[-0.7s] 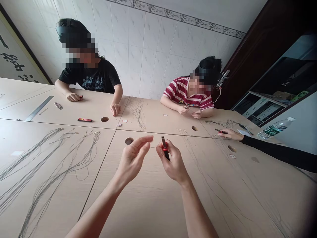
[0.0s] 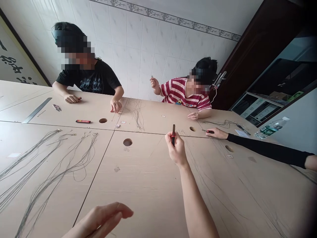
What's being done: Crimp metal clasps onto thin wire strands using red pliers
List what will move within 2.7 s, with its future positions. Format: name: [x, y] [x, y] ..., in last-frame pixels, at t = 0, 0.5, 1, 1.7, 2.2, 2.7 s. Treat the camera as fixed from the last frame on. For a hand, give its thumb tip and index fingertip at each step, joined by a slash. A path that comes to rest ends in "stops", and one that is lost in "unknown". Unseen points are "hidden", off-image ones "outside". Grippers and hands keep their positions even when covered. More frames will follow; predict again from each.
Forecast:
red-handled pliers: [173, 136] [177, 133] [168, 145] [157, 152] [157, 154] [163, 149]
thin wire strand with clasp: [144, 180] [144, 180] [142, 190] stops
right hand: [167, 136]/[167, 140] [171, 133]/[173, 137] [161, 145]/[164, 149] [151, 154]/[158, 157] [150, 156]/[155, 159] [154, 149]/[154, 153]

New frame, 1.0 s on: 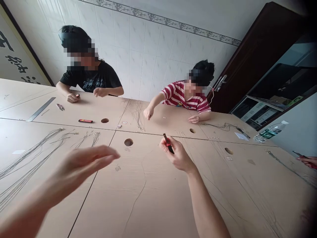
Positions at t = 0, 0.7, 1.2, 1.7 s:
red-handled pliers: [168, 144] [158, 151] [157, 153] [163, 148]
right hand: [162, 144]/[164, 148] [152, 153]/[159, 156] [151, 154]/[156, 158] [155, 148]/[155, 152]

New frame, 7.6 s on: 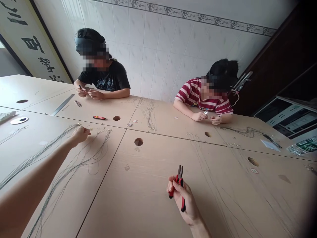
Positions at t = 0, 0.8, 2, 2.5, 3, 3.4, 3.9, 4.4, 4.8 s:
red-handled pliers: [178, 185] [148, 169] [184, 154] [213, 148] [202, 152] [193, 147] [184, 149] [182, 146] [180, 147]
thin wire strand with clasp: hidden [99, 156] [134, 186] [133, 202] [155, 193] [170, 186] [167, 181] [172, 177] [172, 178]
right hand: [175, 180]/[170, 181] [141, 165]/[144, 168] [177, 151]/[177, 149] [206, 146]/[207, 143] [199, 156]/[199, 156] [192, 151]/[191, 151] [178, 149]/[177, 149] [171, 147]/[170, 148] [169, 147]/[171, 153]

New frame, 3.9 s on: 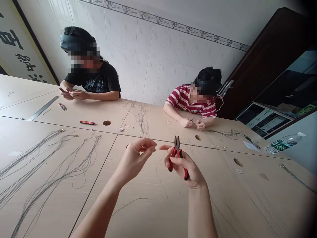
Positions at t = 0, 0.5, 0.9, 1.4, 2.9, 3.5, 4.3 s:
red-handled pliers: [177, 156] [175, 154] [173, 155] [174, 156] [175, 163] [177, 161] [179, 162]
thin wire strand with clasp: [161, 192] [166, 187] [165, 189] [166, 189] [168, 190] [170, 191] [171, 192]
left hand: [156, 147]/[156, 151] [159, 151]/[162, 156] [160, 151]/[163, 157] [160, 152]/[164, 157] [160, 156]/[160, 163] [159, 158]/[161, 164] [161, 159]/[162, 168]
right hand: [171, 157]/[170, 156] [164, 155]/[164, 156] [163, 156]/[164, 161] [164, 155]/[165, 159] [164, 161]/[169, 170] [166, 157]/[170, 166] [167, 159]/[171, 170]

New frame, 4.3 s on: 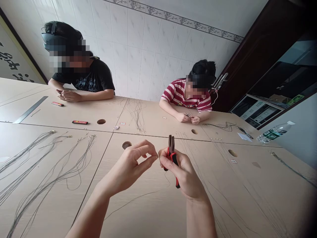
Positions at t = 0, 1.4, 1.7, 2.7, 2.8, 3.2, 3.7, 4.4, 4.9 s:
red-handled pliers: [173, 157] [174, 157] [175, 157] [178, 157] stops
left hand: [156, 156]/[156, 164] [156, 152]/[156, 160] [158, 152]/[157, 161] [162, 150]/[160, 157] [163, 150]/[160, 157] [162, 153]/[160, 161] [164, 154]/[161, 161] [161, 151]/[160, 158] [164, 153]/[162, 160]
right hand: [161, 155]/[166, 166] [162, 155]/[166, 163] [163, 154]/[166, 162] [166, 154]/[167, 161] [167, 154]/[168, 162] stops

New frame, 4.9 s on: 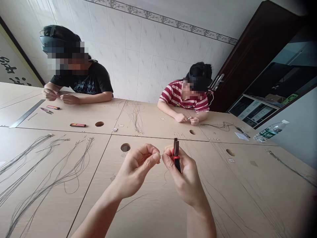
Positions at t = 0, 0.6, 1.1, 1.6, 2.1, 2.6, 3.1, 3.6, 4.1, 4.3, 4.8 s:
left hand: [160, 154]/[159, 161] [160, 153]/[159, 160] [160, 153]/[159, 160] [158, 151]/[157, 158] [159, 152]/[159, 159] [159, 153]/[160, 159] [155, 150]/[160, 151] [158, 151]/[158, 160] [155, 149]/[157, 157] [154, 149]/[150, 161] [159, 153]/[158, 158]
right hand: [165, 154]/[167, 163] [166, 157]/[165, 156] [166, 156]/[167, 160] [166, 156]/[166, 154] [166, 155]/[167, 159] [167, 154]/[169, 162] [167, 154]/[168, 161] [166, 154]/[168, 161] [165, 153]/[167, 159] [165, 152]/[168, 159] [164, 151]/[166, 158]

